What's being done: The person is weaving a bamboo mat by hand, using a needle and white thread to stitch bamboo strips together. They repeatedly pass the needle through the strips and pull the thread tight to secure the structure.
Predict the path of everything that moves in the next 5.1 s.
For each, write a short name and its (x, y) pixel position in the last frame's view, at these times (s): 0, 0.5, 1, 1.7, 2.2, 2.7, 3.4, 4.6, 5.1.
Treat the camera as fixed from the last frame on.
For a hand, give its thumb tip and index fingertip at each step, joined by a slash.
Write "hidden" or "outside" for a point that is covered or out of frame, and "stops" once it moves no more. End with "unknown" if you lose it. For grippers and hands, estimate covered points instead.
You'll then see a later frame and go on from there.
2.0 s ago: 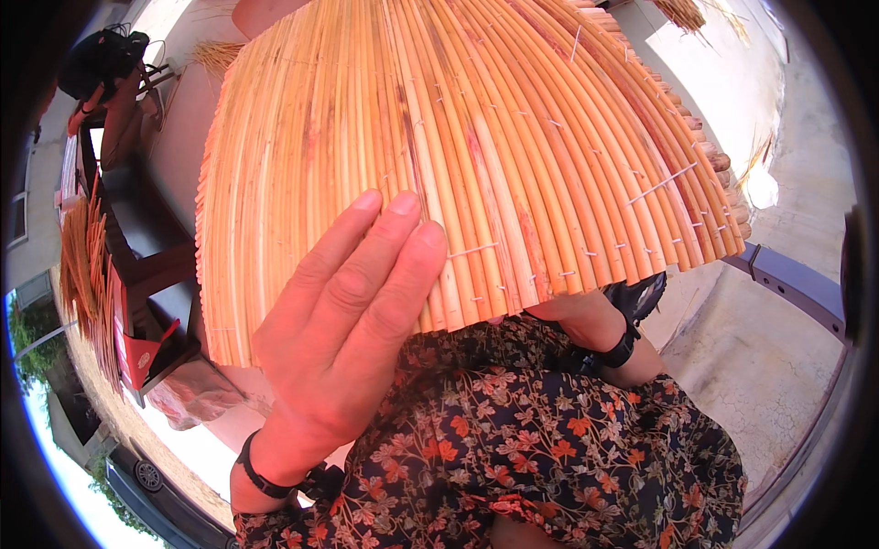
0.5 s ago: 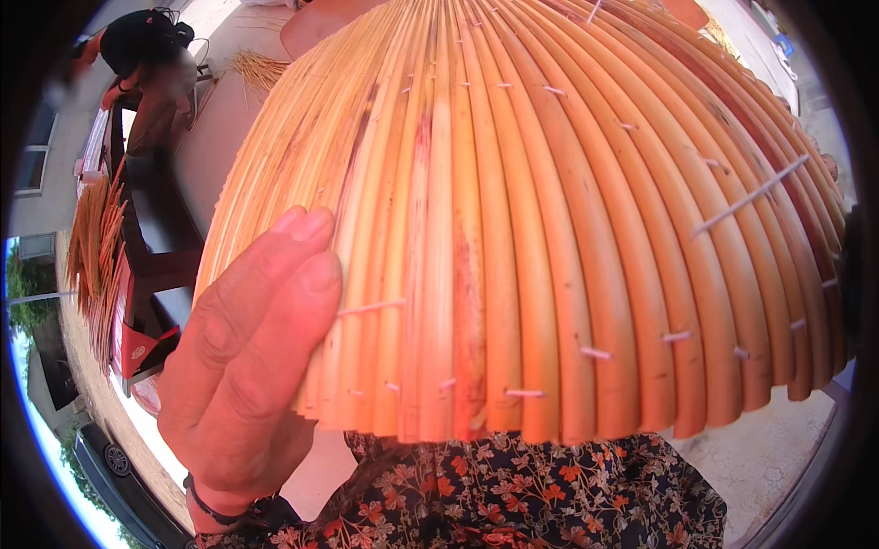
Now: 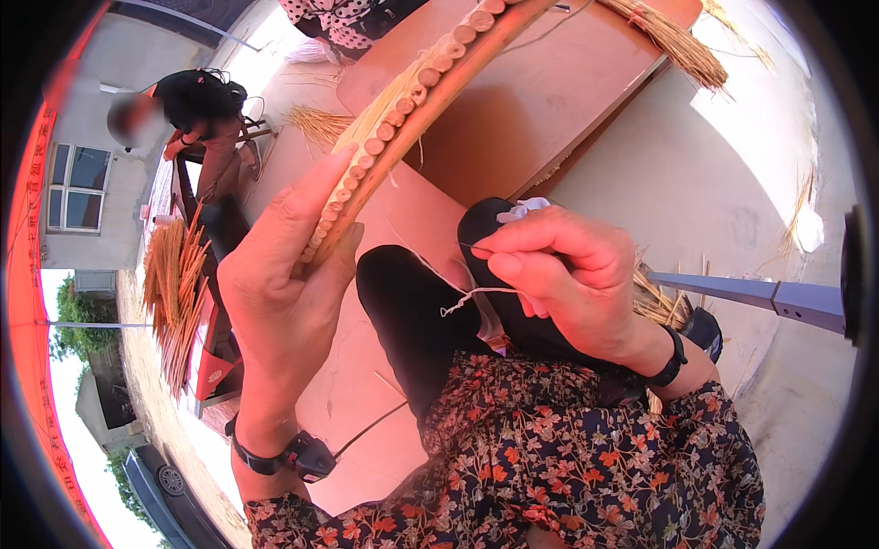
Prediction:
bamboo mat: (405, 110) (255, 112) (254, 113) (250, 112) (259, 110) (271, 103) (291, 98) (462, 233) (463, 241)
needle with white thread: (470, 248) (224, 233) (219, 241) (212, 226) (214, 236) (223, 235) (238, 248) hidden hidden
left hand: (340, 242)/(339, 159) (255, 257)/(222, 212) (255, 266)/(219, 212) (255, 264)/(222, 219) (261, 267)/(225, 220) (268, 268)/(232, 217) (276, 278)/(242, 223) (438, 348)/(456, 300) (443, 346)/(462, 310)
right hand: (502, 267)/(484, 256) (275, 237)/(256, 228) (276, 250)/(247, 235) (268, 243)/(242, 227) (271, 250)/(241, 232) (285, 255)/(257, 235) (298, 263)/(273, 244) (534, 350)/(509, 333) (558, 374)/(521, 354)

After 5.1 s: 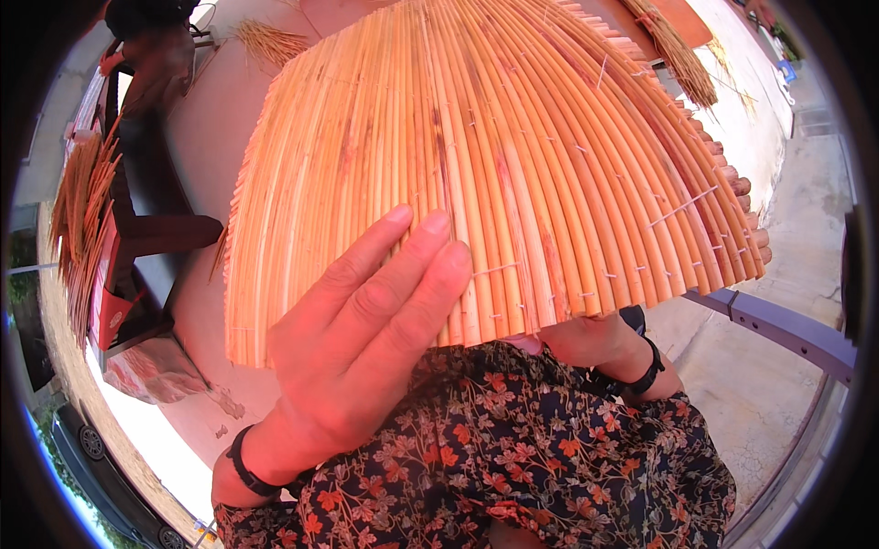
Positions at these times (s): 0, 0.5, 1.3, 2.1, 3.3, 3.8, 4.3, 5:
bamboo mat: (460, 158) (442, 160) (430, 151) (411, 132) (433, 133) (436, 141) (430, 146) (421, 149)
needle with white thread: hidden hidden hidden (507, 237) hidden (512, 154) (484, 96) (495, 244)
left hand: (403, 295)/(449, 248) (445, 288)/(475, 234) (472, 271)/(494, 221) (498, 248)/(495, 244) (499, 205)/(491, 212) (379, 226)/(352, 215) (436, 271)/(455, 231) (440, 259)/(461, 224)
right hand: (525, 342)/(487, 314) (520, 288)/(510, 316) (548, 221)/(502, 224) (522, 249)/(518, 222) unknown

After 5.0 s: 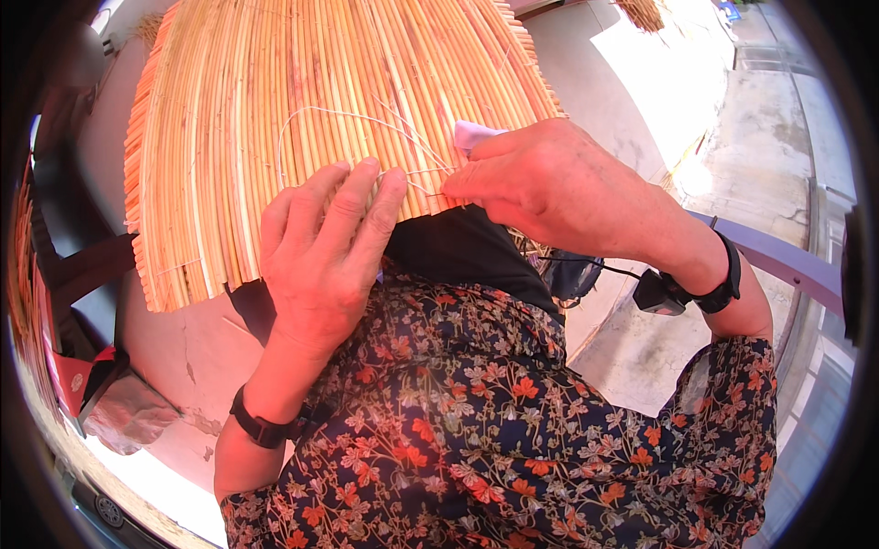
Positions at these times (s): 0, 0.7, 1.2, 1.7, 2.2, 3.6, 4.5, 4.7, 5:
bamboo mat: (330, 96) (328, 97) (327, 98) (323, 89) (256, 69) (209, 153) (367, 83) (360, 63) (387, 70)
needle with white thread: (434, 192) (436, 196) (436, 196) (389, 166) (354, 40) hidden (382, 150) (422, 141) (465, 132)
right hand: (479, 200)/(491, 203) (479, 201)/(485, 199) (477, 199)/(489, 200) (444, 207)/(452, 192) (454, 20)/(429, 50) unknown

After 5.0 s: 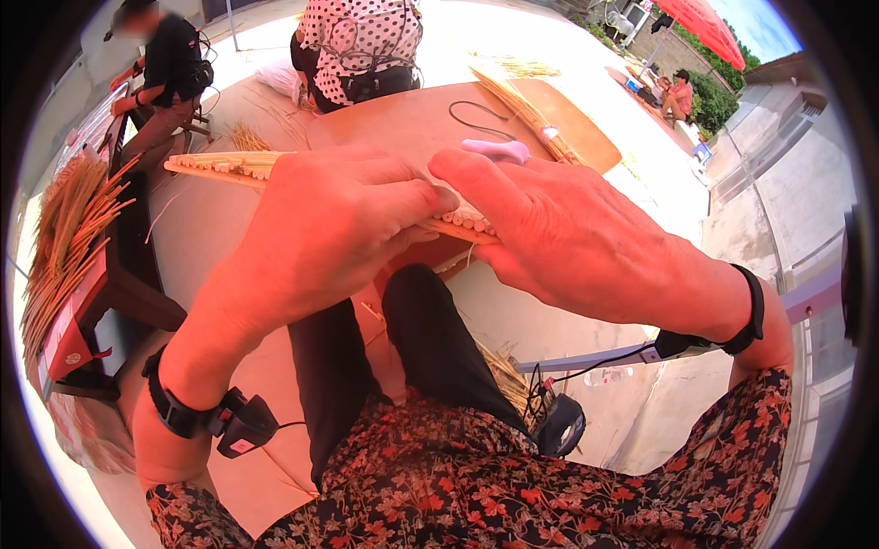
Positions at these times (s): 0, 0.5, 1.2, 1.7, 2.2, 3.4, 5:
bamboo mat: (439, 220) (411, 189) (477, 233) (481, 229) (446, 255) (463, 263) (568, 178)
needle with white thread: (470, 254) (375, 301) (469, 332) (436, 281) (430, 329) (464, 328) (553, 226)
left hand: (423, 226)/(436, 199) (415, 258)/(434, 230) (451, 310)/(474, 279) (445, 295)/(466, 269) (431, 333)/(454, 313) (437, 345)/(464, 296) (493, 183)/(514, 151)
right hand: (494, 234)/(444, 168) (500, 326)/(490, 311) (464, 315)/(466, 293) (520, 312)/(515, 293) (514, 319)/(496, 310) (501, 334)/(489, 334) (562, 239)/(556, 239)

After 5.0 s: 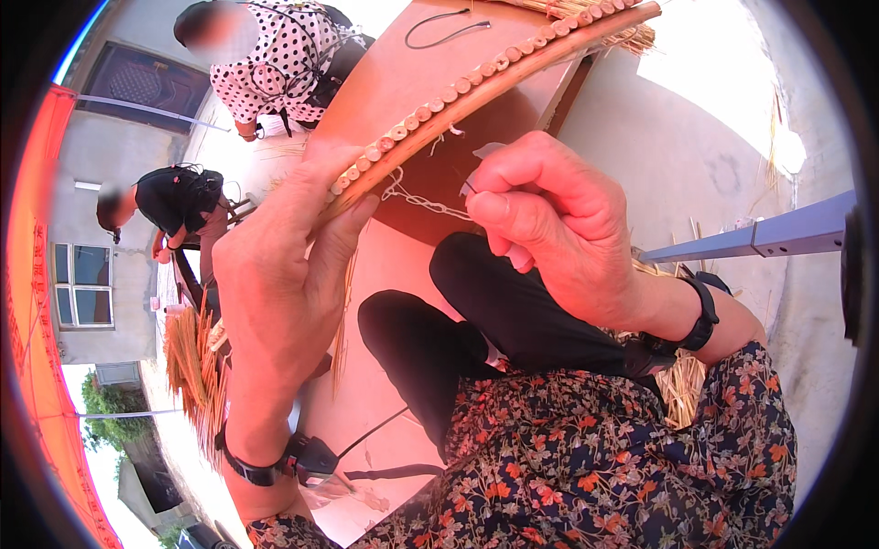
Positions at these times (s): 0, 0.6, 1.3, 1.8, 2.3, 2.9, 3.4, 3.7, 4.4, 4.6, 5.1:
bamboo mat: (460, 99) (434, 49) (439, 40) (452, 44) (474, 202) (494, 230) (491, 235) (490, 237) (484, 238) stops
needle with white thread: (460, 199) (382, 183) (378, 153) (376, 198) (508, 315) (530, 339) (534, 336) (531, 339) (520, 346) stops
left hand: (360, 204)/(348, 152) (316, 146)/(316, 110) (324, 142)/(323, 94) (330, 152)/(333, 101) (462, 289)/(473, 249) (488, 326)/(507, 280) (489, 326)/(507, 278) (488, 327)/(507, 279) (455, 336)/(489, 281) (453, 338)/(486, 283) (473, 335)/(491, 284)
right hand: (484, 209)/(480, 210) (400, 130)/(372, 112) (407, 139)/(362, 119) (413, 145)/(375, 122) (531, 298)/(507, 285) (546, 330)/(531, 326) (542, 327)/(526, 325) (544, 324)/(526, 326) (540, 331)/(519, 325) (543, 331)/(522, 325) (531, 328)/(510, 318)

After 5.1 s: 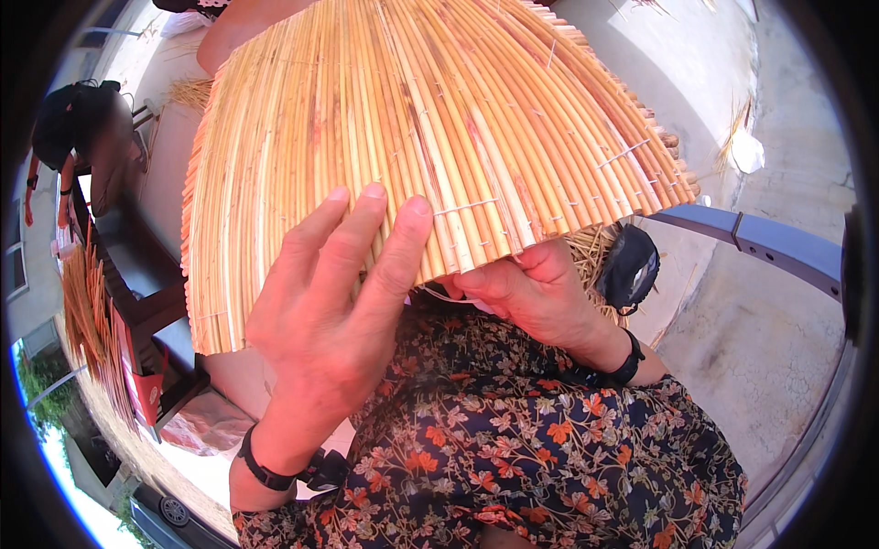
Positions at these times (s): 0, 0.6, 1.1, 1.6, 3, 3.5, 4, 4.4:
bamboo mat: (405, 137) (393, 140) (386, 145) (380, 118) (328, 129) (326, 155) (337, 140) (323, 163)
needle with white thread: (442, 295) (452, 286) (444, 284) hidden (373, 196) (310, 97) (423, 92) (402, 122)
left hand: (382, 272)/(415, 205) (388, 269)/(423, 208) (388, 271)/(421, 216) (406, 264)/(431, 218) (359, 194)/(357, 199) (395, 215)/(373, 184) (390, 187)/(364, 157) (356, 259)/(298, 234)
right hand: (465, 270)/(435, 254) (467, 266)/(456, 280) (459, 270)/(460, 290) (465, 242)/(457, 269) (413, 212)/(408, 199) (333, 97)/(342, 116) unknown

